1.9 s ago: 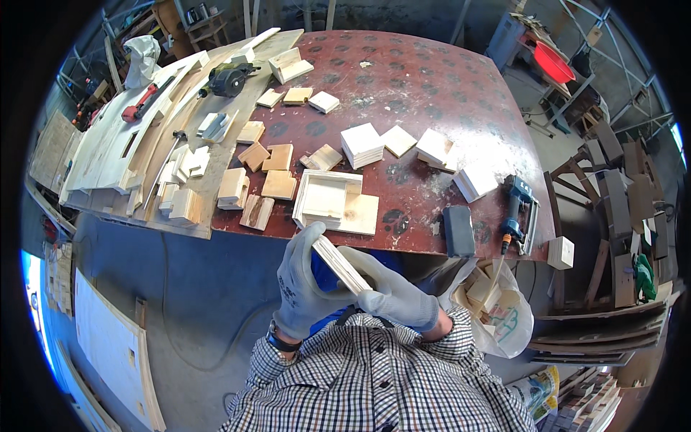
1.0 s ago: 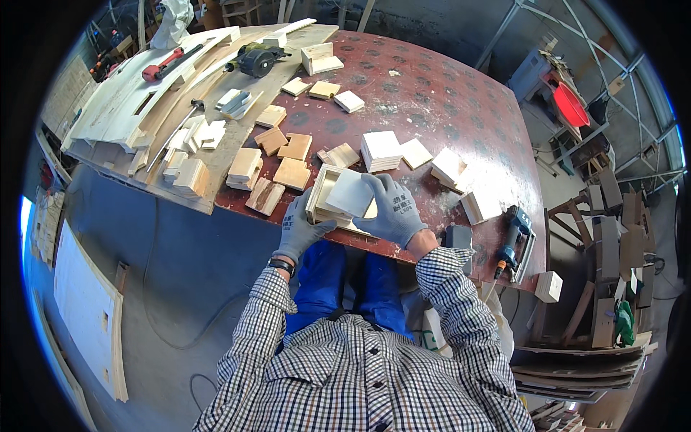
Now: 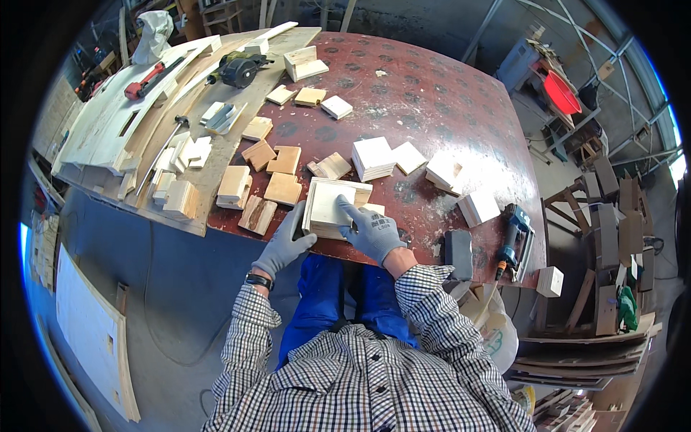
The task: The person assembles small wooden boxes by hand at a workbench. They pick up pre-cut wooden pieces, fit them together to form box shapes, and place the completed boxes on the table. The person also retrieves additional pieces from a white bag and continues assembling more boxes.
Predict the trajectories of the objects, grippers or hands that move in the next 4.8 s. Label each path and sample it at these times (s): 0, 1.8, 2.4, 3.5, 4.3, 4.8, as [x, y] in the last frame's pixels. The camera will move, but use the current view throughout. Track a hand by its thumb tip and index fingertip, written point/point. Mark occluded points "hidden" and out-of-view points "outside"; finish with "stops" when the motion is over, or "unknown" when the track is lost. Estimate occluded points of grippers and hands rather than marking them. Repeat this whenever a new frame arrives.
left hand: [314, 238]/[304, 201] [320, 175]/[311, 178] [314, 235]/[300, 209] [331, 228]/[309, 201] stops
right hand: [344, 228]/[343, 198] [332, 234]/[345, 196] [342, 226]/[351, 190] [342, 212]/[331, 194] [349, 228]/[329, 194] [347, 226]/[327, 194]

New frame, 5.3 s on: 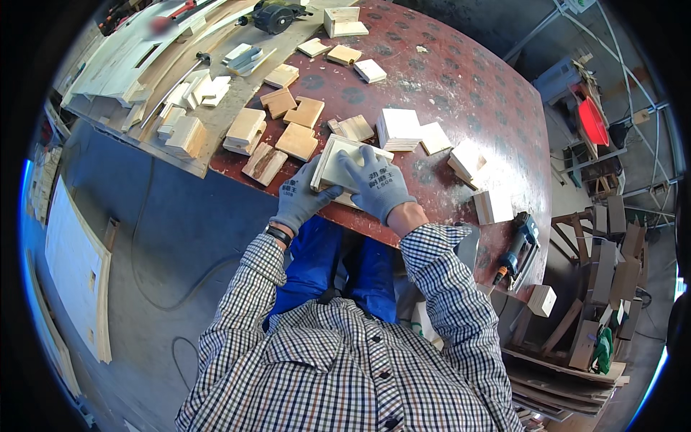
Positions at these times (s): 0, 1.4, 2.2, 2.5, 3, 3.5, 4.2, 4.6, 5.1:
left hand: [344, 190]/[323, 155] [338, 196]/[321, 158] [338, 196]/[321, 159] [338, 196]/[321, 158] [339, 199]/[321, 159] [332, 201]/[319, 161] [335, 148]/[339, 132] [325, 154]/[331, 136] [318, 152]/[320, 138]
right hand: [356, 195]/[342, 157] [357, 194]/[344, 157] [356, 195]/[344, 158] [356, 195]/[343, 157] [355, 196]/[343, 157] [364, 168]/[343, 158] [365, 169]/[349, 149] [379, 203]/[391, 186] [362, 208]/[373, 193]

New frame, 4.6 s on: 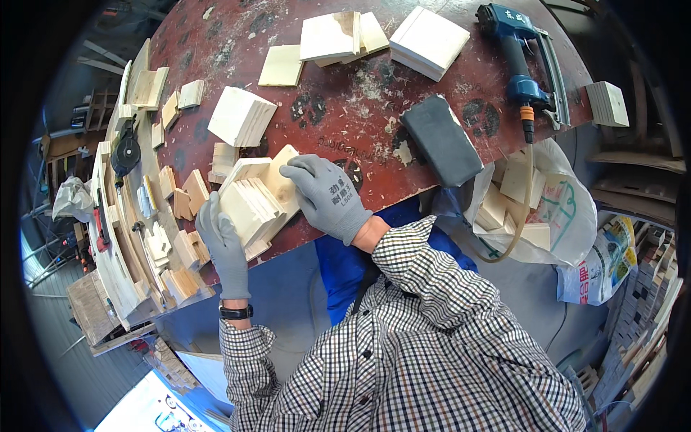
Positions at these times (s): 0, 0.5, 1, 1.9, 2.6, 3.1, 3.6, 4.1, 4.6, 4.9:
left hand: [224, 216]/[215, 196] [219, 223]/[213, 207] [225, 220]/[216, 204] [280, 236]/[225, 194] [268, 226]/[224, 192] stops
right hand: [302, 192]/[288, 171] [291, 218]/[283, 198] [290, 222]/[279, 209] [290, 211]/[281, 194] [293, 214]/[276, 196] [293, 214]/[277, 197] [293, 209]/[279, 193] stops

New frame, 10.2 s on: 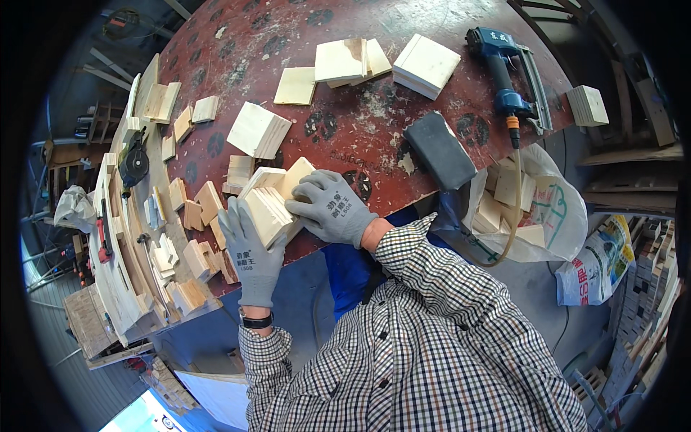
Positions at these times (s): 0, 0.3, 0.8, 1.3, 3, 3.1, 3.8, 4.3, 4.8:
small stack of square plywood pieces: [268, 215] [268, 215] [267, 216] [268, 214] [272, 214] [272, 214] [266, 207] [243, 308] [273, 321]
left hand: [280, 233]/[240, 201] [280, 233]/[240, 201] [279, 234]/[239, 202] [280, 234]/[240, 201] [284, 231]/[242, 199] [284, 231]/[243, 199] [279, 226]/[236, 197] [240, 331]/[230, 306] [268, 341]/[267, 311]
right hand: [306, 220]/[292, 206] [306, 220]/[292, 207] [305, 219]/[290, 206] [305, 219]/[291, 205] [307, 216]/[297, 205] [307, 216]/[297, 205] [307, 210]/[296, 196] [303, 204]/[298, 178] [293, 222]/[285, 180]

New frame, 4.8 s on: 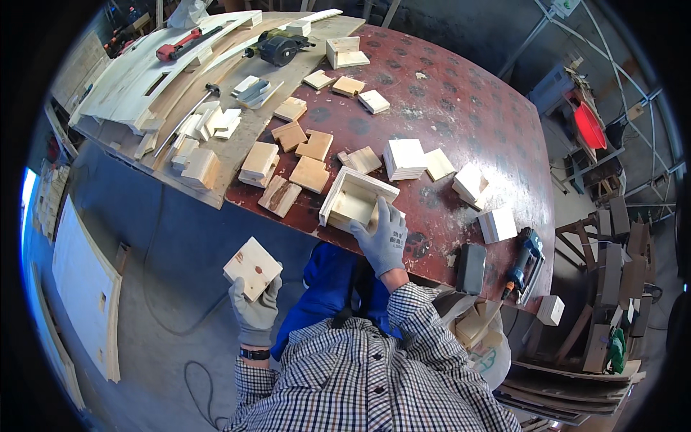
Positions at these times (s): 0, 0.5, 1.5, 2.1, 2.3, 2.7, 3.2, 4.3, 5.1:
small stack of square plywood pieces: [253, 268] [260, 271] [257, 269] [256, 270] [257, 271] [256, 271] [257, 272] [427, 260] [447, 243]
left hand: [235, 277]/[250, 256] [242, 281]/[260, 259] [237, 278]/[257, 255] [237, 279]/[256, 254] [237, 280]/[256, 255] [238, 281]/[255, 255] [239, 281]/[254, 256] [372, 277]/[391, 233] [334, 220]/[337, 183]
right hand: [355, 224]/[381, 199] [359, 224]/[373, 197] [359, 226]/[379, 200] [358, 228]/[381, 201] [356, 230]/[380, 202] [352, 229]/[382, 201] [352, 232]/[378, 202] [432, 271]/[442, 256] [375, 229]/[387, 215]

